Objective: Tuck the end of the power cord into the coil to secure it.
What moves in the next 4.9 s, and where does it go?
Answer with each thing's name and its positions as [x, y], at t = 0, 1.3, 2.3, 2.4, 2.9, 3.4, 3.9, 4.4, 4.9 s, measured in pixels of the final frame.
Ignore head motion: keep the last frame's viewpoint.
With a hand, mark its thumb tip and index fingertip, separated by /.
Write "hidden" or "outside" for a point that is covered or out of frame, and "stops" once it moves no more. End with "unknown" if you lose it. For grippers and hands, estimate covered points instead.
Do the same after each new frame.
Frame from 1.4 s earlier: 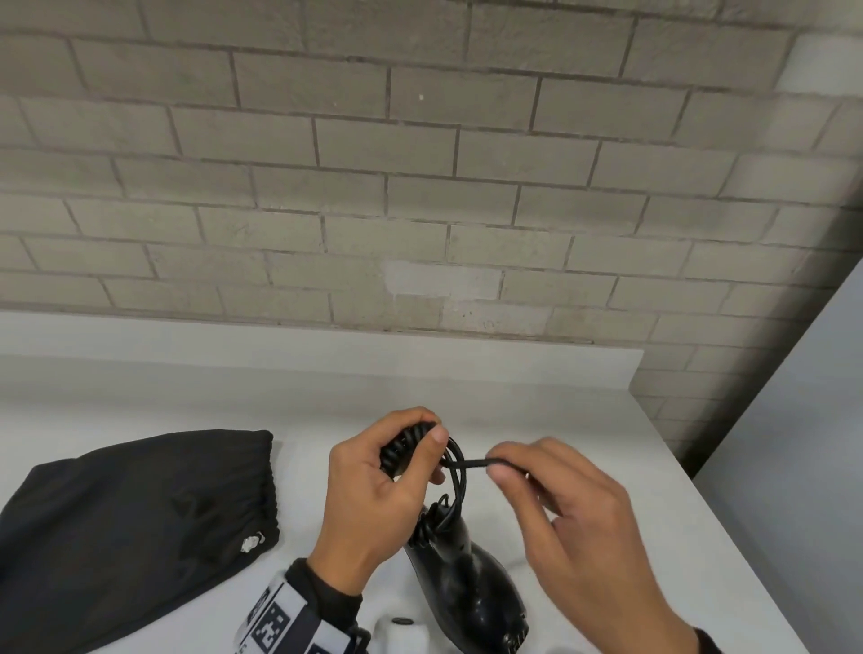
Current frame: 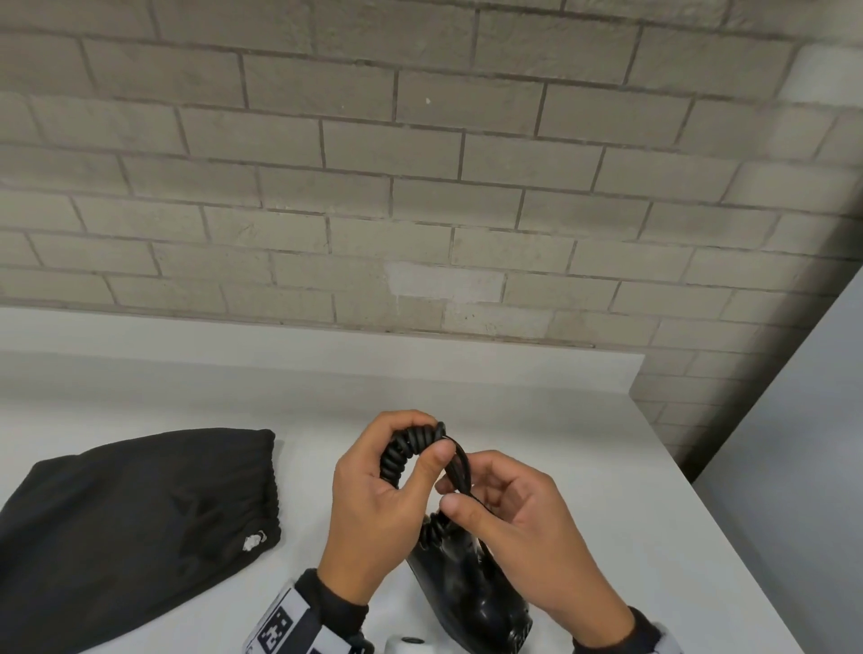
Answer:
black hair dryer: [472, 596] [464, 597] [452, 592] [456, 594] [474, 593] [458, 595] [476, 596] [483, 602] [471, 589]
black power cord: [425, 465] [430, 461] [440, 469] [440, 470] [450, 477] [453, 479] [448, 477] [458, 486] [440, 475]
left hand: [449, 446]/[437, 427] [462, 448]/[449, 430] [443, 428]/[448, 423] [448, 427]/[447, 425] [445, 435]/[456, 420] [443, 430]/[460, 420] [469, 464]/[468, 432] [489, 483]/[481, 448] [463, 451]/[457, 439]
right hand: [441, 500]/[438, 472] [448, 462]/[465, 424] [440, 544]/[440, 531] [455, 526]/[452, 525] [572, 460]/[539, 457] [454, 553]/[461, 537] [589, 476]/[569, 459] [633, 451]/[631, 418] [521, 602]/[529, 581]

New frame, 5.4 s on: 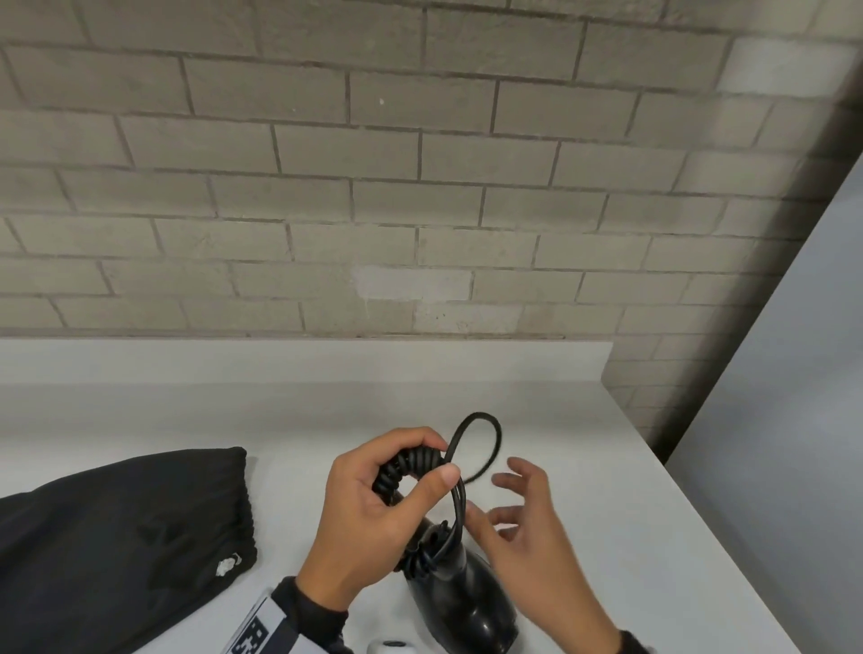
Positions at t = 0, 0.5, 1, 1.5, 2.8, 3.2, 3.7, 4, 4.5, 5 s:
black hair dryer: [462, 603] [460, 593] [463, 601] [459, 607] [454, 617] [461, 610] [465, 617] [468, 617] [476, 616] [487, 622]
black power cord: [426, 492] [414, 492] [419, 499] [418, 510] [427, 509] [431, 499] [436, 518] [438, 519] [446, 521] [448, 526]
left hand: [452, 473]/[448, 449] [439, 474]/[433, 455] [451, 478]/[445, 454] [448, 484]/[440, 456] [467, 467]/[456, 458] [458, 466]/[447, 456] [457, 479]/[469, 469] [485, 530]/[468, 475] [478, 494]/[470, 490] [483, 496]/[477, 489]
right hand: [458, 508]/[499, 461] [497, 464]/[490, 456] [484, 467]/[478, 453] [460, 482]/[453, 459] [446, 535]/[461, 506] [643, 401]/[605, 421] [657, 285]/[614, 306] [659, 279]/[624, 304] [614, 383]/[629, 356] [498, 480]/[489, 488]

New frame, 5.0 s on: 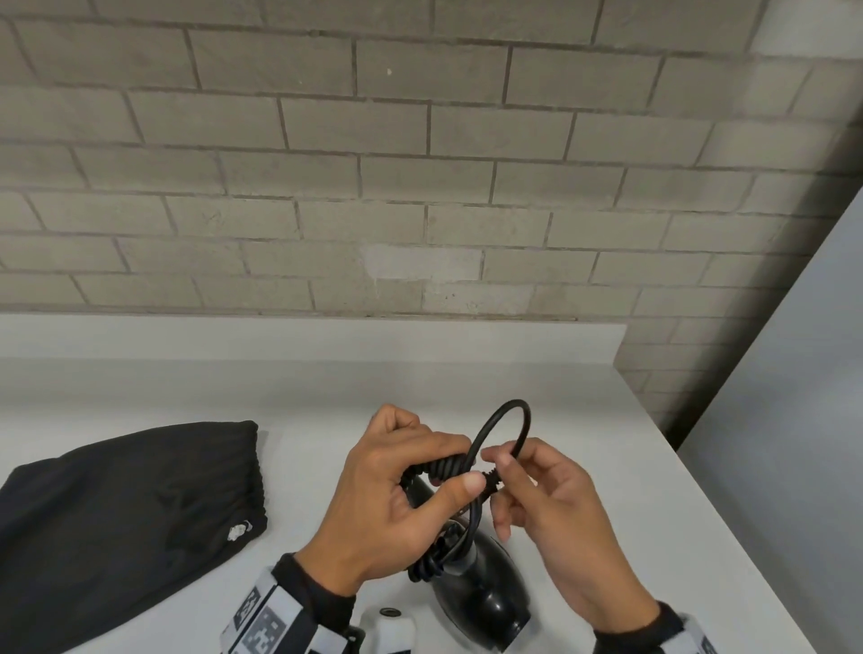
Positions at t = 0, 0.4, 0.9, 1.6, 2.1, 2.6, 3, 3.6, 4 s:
black hair dryer: [480, 591] [483, 598] [474, 601] [473, 610] [467, 612] [486, 603] [487, 604] [498, 604] [504, 602]
black power cord: [446, 499] [442, 508] [441, 509] [447, 506] [452, 507] [449, 508] [454, 507] [467, 511] [463, 510]
left hand: [480, 470]/[476, 464] [477, 469]/[482, 463] [466, 453]/[480, 461] [496, 471]/[486, 456] [503, 468]/[490, 464] [492, 470]/[474, 458] [496, 477]/[498, 428] [507, 501]/[513, 446] [507, 497]/[495, 459]
right hand: [498, 456]/[490, 464] [475, 471]/[457, 470] [467, 474]/[451, 486] [454, 540]/[487, 488] [475, 517]/[488, 479] [571, 499]/[562, 486] [604, 419]/[574, 436] [637, 367]/[604, 389] [649, 361]/[613, 380]

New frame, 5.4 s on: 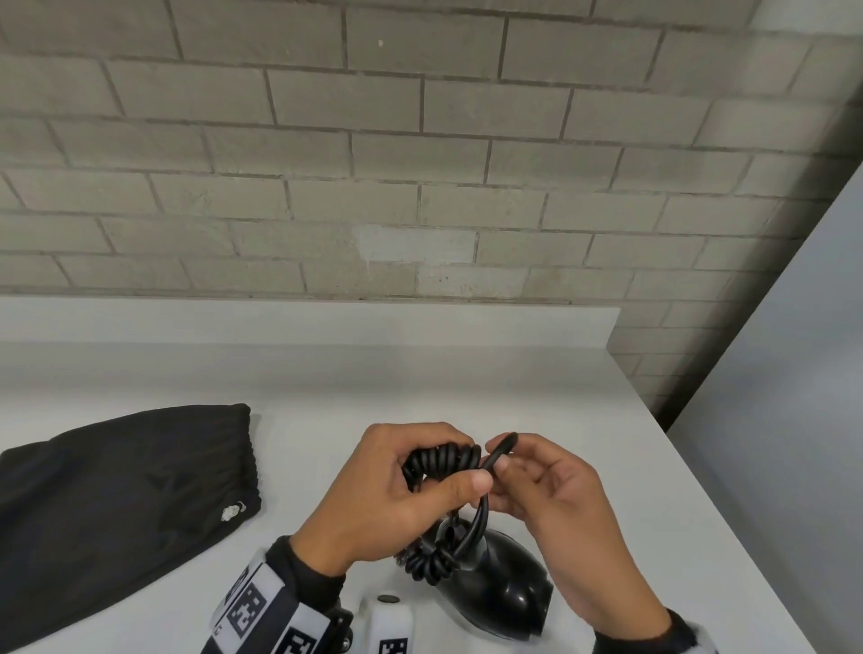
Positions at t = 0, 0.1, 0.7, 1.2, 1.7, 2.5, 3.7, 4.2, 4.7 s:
black hair dryer: [494, 583] [493, 583] [473, 592] [450, 582] [483, 584] [482, 584] [487, 602] [495, 570] [471, 579]
black power cord: [445, 504] [443, 503] [444, 508] [445, 489] [453, 503] [449, 502] [455, 510] [446, 516] [490, 448]
left hand: [489, 472]/[478, 475] [489, 471]/[477, 472] [489, 468]/[476, 460] [481, 444]/[473, 455] [490, 450]/[480, 465] [497, 489]/[492, 447] [495, 509]/[502, 475] [496, 467]/[504, 442] [436, 391]/[453, 371]
right hand: [502, 462]/[486, 456] [501, 467]/[485, 457] [468, 494]/[454, 463] [447, 530]/[471, 496] [549, 471]/[541, 454] [583, 401]/[560, 427] [464, 527]/[442, 475] [427, 582]/[422, 491] [462, 521]/[477, 462]

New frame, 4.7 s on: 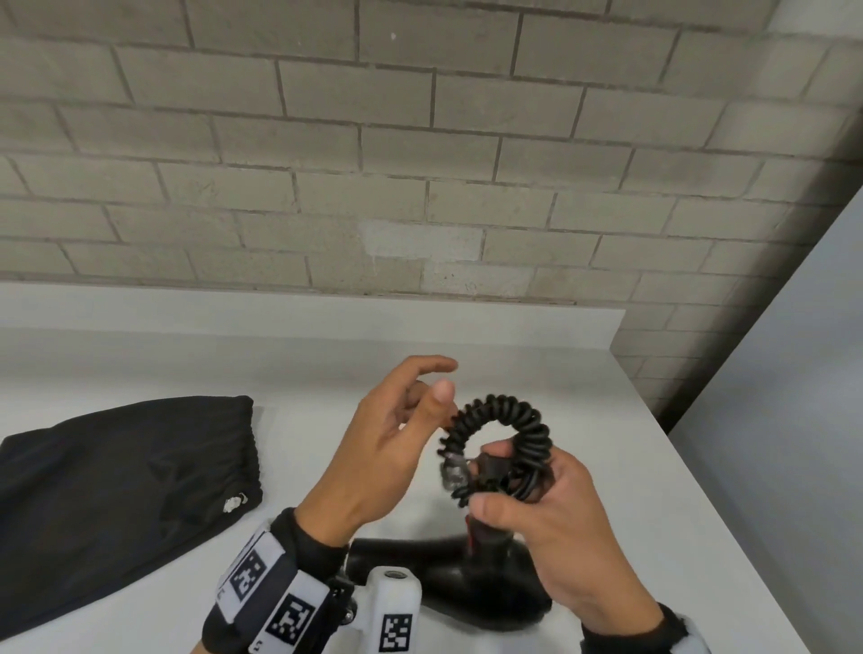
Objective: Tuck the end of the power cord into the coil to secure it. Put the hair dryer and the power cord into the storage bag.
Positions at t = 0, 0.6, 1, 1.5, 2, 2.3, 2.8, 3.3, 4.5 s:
black hair dryer: [475, 577] [434, 584] [422, 590] [413, 604] [420, 611] [446, 562] [493, 430] [481, 431] [431, 535]
black power cord: [496, 446] [534, 440] [532, 454] [564, 489] [598, 537] [583, 566] [549, 633] [515, 633] hidden
black drawstring storage bag: [123, 495] [123, 495] [123, 495] [123, 495] [123, 495] [123, 495] [84, 510] [226, 484] [279, 466]
left hand: [446, 388]/[461, 369] [517, 528]/[514, 443] [516, 529]/[515, 488] [515, 571]/[520, 557] [459, 543]/[457, 497] [285, 495]/[281, 477] [265, 465]/[225, 460] [372, 476]/[353, 488] [464, 420]/[453, 420]
right hand: [467, 519]/[483, 460] [512, 461]/[496, 457] [513, 501]/[508, 517] [528, 547]/[501, 517] [549, 609]/[523, 569] [565, 634]/[547, 570] [503, 597]/[505, 528] [495, 575]/[480, 546] [417, 600]/[419, 577]

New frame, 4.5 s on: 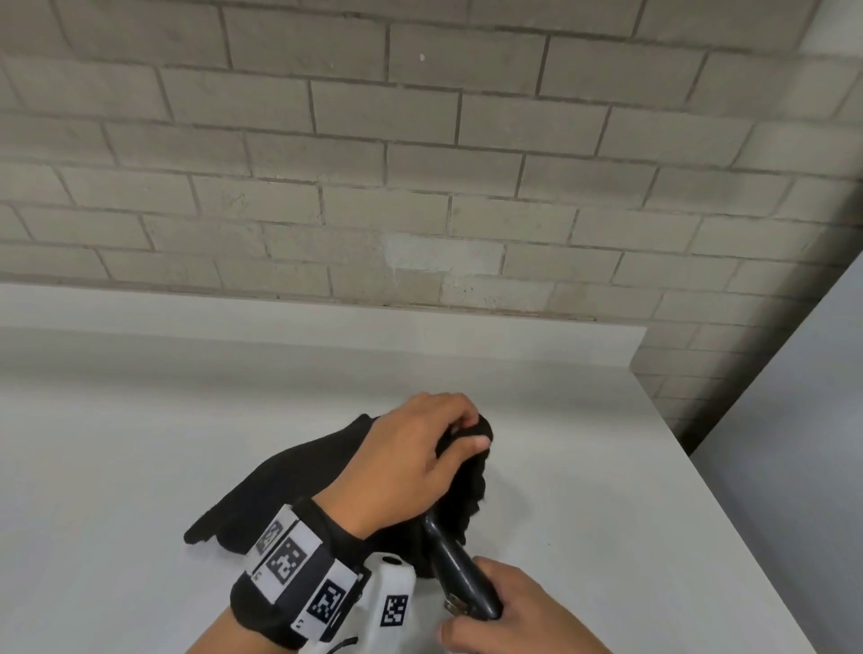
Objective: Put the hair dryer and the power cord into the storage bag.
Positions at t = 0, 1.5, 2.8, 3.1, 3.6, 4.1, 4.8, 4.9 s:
black drawstring storage bag: [330, 488] [455, 479] [431, 523] [429, 525] [441, 534] [431, 531] [436, 513] [428, 504]
left hand: [487, 438]/[474, 437] [454, 589]/[446, 583] outside/[375, 642] outside [354, 630]/outside [264, 632]/outside [392, 524]/[366, 511] [399, 520]/[343, 514]
right hand: [435, 619]/[436, 596] [480, 529]/[472, 502] [521, 614]/[514, 613] [524, 585]/[515, 551] [544, 644]/[539, 617] outside [453, 533]/[475, 529] [450, 529]/[490, 520]

